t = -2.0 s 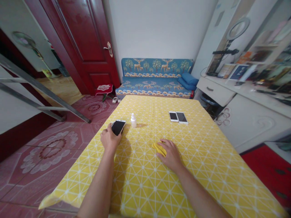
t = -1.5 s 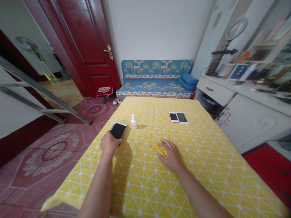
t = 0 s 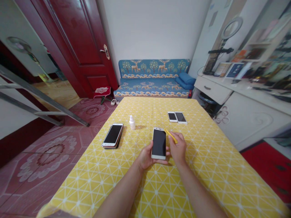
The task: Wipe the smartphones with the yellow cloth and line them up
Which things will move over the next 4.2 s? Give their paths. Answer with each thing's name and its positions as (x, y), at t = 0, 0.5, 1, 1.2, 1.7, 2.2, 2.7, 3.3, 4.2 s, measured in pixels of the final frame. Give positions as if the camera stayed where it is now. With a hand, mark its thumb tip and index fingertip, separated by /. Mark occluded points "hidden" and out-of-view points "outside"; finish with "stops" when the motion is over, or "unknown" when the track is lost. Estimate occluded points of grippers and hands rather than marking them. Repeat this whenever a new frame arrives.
yellow cloth: (171, 136) (164, 134) (157, 136) (155, 142) (152, 156) (152, 145) (149, 153) (150, 150) (165, 135)
white smartphone: (159, 144) (161, 146) (161, 147) (161, 145) (158, 141) (169, 143) (167, 145) (162, 140) (160, 142)
left hand: (153, 140)/(166, 144) (156, 144)/(166, 145) (152, 141)/(166, 147) (151, 140)/(165, 145) (152, 140)/(161, 150) (156, 145)/(162, 148) (152, 142)/(155, 150) (151, 143)/(155, 146) (152, 142)/(165, 144)
right hand: (171, 136)/(169, 131) (164, 135)/(161, 128) (165, 141)/(156, 137) (163, 147)/(155, 144) (162, 162)/(152, 160) (160, 151)/(151, 145) (155, 157)/(150, 156) (157, 154)/(150, 152) (172, 140)/(166, 135)

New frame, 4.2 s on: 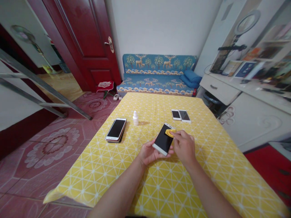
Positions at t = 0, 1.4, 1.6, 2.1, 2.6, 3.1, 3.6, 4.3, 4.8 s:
yellow cloth: (170, 133) (171, 139) (176, 133) (175, 129) (170, 131) (156, 135) (148, 148) (161, 146) (175, 132)
white smartphone: (164, 139) (167, 142) (168, 145) (168, 148) (160, 142) (159, 138) (156, 137) (155, 137) (163, 145)
left hand: (156, 139)/(169, 142) (162, 145)/(165, 137) (164, 147)/(168, 139) (164, 149)/(169, 142) (153, 136)/(168, 144) (154, 137)/(161, 142) (151, 135)/(162, 141) (150, 134)/(160, 134) (157, 139)/(168, 142)
right hand: (176, 138)/(170, 133) (177, 147)/(171, 138) (181, 140)/(177, 131) (177, 133)/(174, 129) (170, 133)/(167, 125) (160, 142)/(154, 135) (153, 154)/(146, 149) (167, 150)/(161, 146) (177, 133)/(171, 129)

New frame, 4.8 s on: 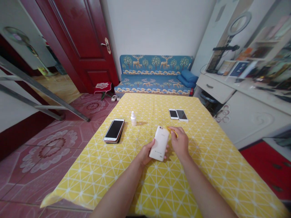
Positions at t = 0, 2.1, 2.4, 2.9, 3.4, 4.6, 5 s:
yellow cloth: (172, 131) (168, 138) (168, 138) (166, 139) (164, 139) (163, 140) (168, 137)
white smartphone: (160, 144) (190, 116) stops
smartphone in red case: (114, 130) (114, 130) (114, 130) (114, 130) (114, 130) (117, 127) (154, 131)
left hand: (154, 138)/(165, 141) (155, 136)/(158, 134) (156, 136)/(157, 134) (145, 132)/(141, 127) (124, 125)/(116, 118) (126, 126)/(111, 121) (154, 132)/(154, 127)
right hand: (174, 132)/(168, 129) (195, 118)/(196, 117) (167, 136)/(169, 131) (167, 138)/(165, 138) (167, 137)/(165, 137) (167, 138)/(165, 137) (170, 136)/(169, 135)

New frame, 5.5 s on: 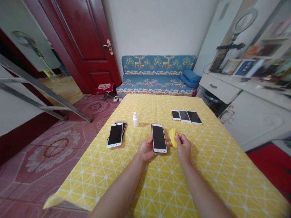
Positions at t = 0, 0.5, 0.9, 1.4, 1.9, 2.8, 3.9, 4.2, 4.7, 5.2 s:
yellow cloth: (173, 137) (171, 132) (160, 130) (154, 140) (161, 147) (164, 131) (162, 133) (164, 131) (154, 148) (157, 144)
smartphone in red case: (159, 138) (164, 142) (163, 144) (160, 138) (155, 136) (162, 140) (163, 144) (164, 146) (158, 136) (161, 139)
left hand: (154, 134)/(164, 134) (159, 139)/(163, 132) (159, 139)/(163, 134) (157, 139)/(161, 139) (152, 134)/(160, 132) (157, 136)/(161, 133) (158, 138)/(163, 136) (160, 140)/(164, 135) (153, 134)/(161, 134) (155, 135)/(164, 139)
right hand: (176, 135)/(175, 134) (172, 132)/(169, 128) (164, 133)/(159, 127) (158, 145)/(153, 140) (164, 149)/(160, 147) (168, 134)/(164, 129) (167, 137)/(162, 132) (167, 134)/(163, 128) (160, 153)/(154, 149) (163, 145)/(156, 144)

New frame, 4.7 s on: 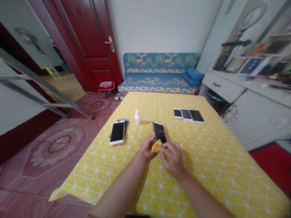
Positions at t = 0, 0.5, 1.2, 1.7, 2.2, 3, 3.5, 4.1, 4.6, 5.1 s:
yellow cloth: (157, 146) (159, 141) (178, 128) (172, 138) (165, 145) (151, 146) (157, 129) (164, 142) (163, 143) (163, 144)
smartphone in red case: (160, 134) (163, 137) (166, 142) (158, 131) (155, 130) (155, 135) (158, 140) (150, 132) (162, 131) (181, 130)
left hand: (155, 132)/(163, 133) (157, 133)/(166, 138) (162, 139)/(168, 132) (156, 134)/(153, 125) (154, 133)/(150, 125) (153, 133)/(162, 134) (152, 131)/(162, 134) (147, 129)/(152, 127) (159, 136)/(155, 125) (156, 133)/(155, 128)
right hand: (162, 151)/(156, 146) (165, 143)/(158, 142) (175, 127)/(173, 124) (173, 136)/(174, 135) (163, 145)/(166, 142) (158, 151)/(153, 147) (160, 133)/(157, 127) (169, 143)/(163, 141) (164, 141)/(164, 135) (183, 136)/(184, 136)

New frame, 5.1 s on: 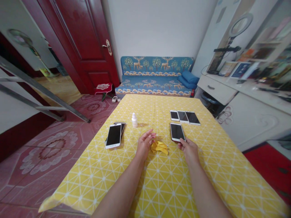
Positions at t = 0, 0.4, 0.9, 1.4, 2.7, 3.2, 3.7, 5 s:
left hand: (153, 136)/(152, 131) (153, 136)/(152, 131) (153, 136)/(152, 132) (153, 136)/(152, 132) (154, 135)/(154, 132) (154, 134)/(155, 132) (154, 134)/(155, 132) (120, 143)/(112, 129)
right hand: (180, 138)/(181, 138) (178, 138)/(182, 134) (174, 137)/(181, 133) (173, 134)/(180, 131) (181, 111)/(183, 108) unknown

